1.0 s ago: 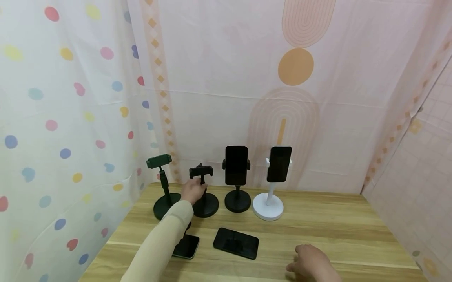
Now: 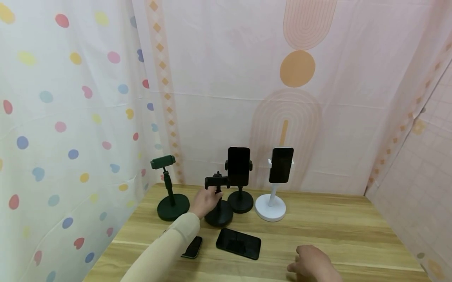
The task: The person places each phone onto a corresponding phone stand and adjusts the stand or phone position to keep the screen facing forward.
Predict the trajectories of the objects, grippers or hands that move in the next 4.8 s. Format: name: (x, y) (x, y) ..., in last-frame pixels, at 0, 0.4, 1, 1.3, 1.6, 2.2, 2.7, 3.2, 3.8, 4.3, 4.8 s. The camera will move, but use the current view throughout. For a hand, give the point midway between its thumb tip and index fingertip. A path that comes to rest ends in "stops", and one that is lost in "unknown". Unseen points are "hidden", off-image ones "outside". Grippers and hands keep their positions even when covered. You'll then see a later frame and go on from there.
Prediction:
black phone stand with horizontal clamp: (219, 199) (226, 203) (247, 208) (258, 210) (271, 217) (283, 222) (279, 220) (277, 217) stops
left hand: (212, 188) (220, 192) (239, 198) (248, 205) (260, 212) (271, 219) (269, 217) (267, 213) (267, 209) (266, 201) (265, 189)

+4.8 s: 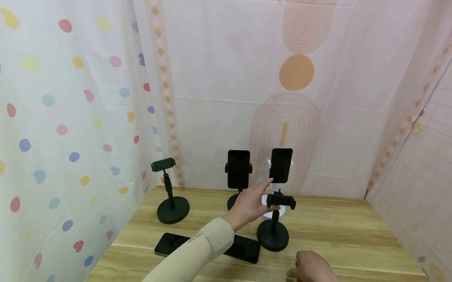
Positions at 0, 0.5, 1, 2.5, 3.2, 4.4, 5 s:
left hand: (265, 191) (276, 199) (272, 201) (274, 196) (275, 196) (280, 195) (275, 192)

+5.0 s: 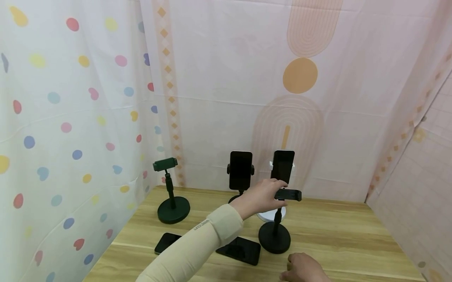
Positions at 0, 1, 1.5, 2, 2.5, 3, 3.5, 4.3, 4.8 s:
left hand: (277, 194) (252, 206) (234, 217) (216, 223) (207, 226) (203, 227) stops
right hand: (274, 270) (268, 267) (265, 264) (259, 259) (244, 246) (236, 245) (234, 247) (231, 249) (232, 251)

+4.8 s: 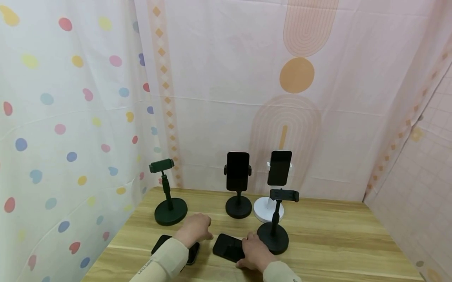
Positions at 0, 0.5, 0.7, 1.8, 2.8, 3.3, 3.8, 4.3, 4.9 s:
black smartphone: (234, 250) (235, 250) (235, 250) (236, 250) (236, 251) (239, 251) (248, 248) (254, 239) (255, 229)
left hand: (200, 231) (200, 232) (201, 233) (202, 233) (199, 233) (200, 233) (202, 234) (205, 235) (209, 235)
right hand: (230, 253) (230, 255) (230, 255) (231, 255) (231, 258) (236, 259) (244, 257) (250, 248) (250, 237)

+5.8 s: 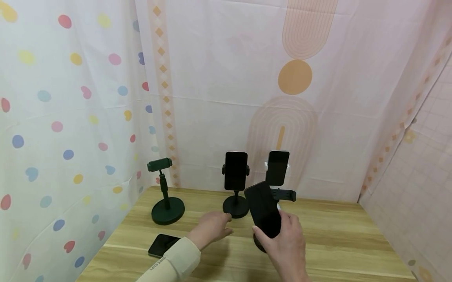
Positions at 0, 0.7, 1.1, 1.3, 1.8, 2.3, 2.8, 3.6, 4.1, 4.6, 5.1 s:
black smartphone: (265, 210) (276, 202) (280, 198) (281, 198) (283, 198) stops
left hand: (221, 226) (241, 209) (254, 195) (257, 193) (263, 196) (266, 196) (264, 197) (259, 196) (259, 196) (259, 195) (262, 192)
right hand: (255, 218) (264, 208) (266, 205) (266, 205) (269, 204) (271, 203) (271, 203) (272, 203) (272, 204) (270, 203) (276, 202)

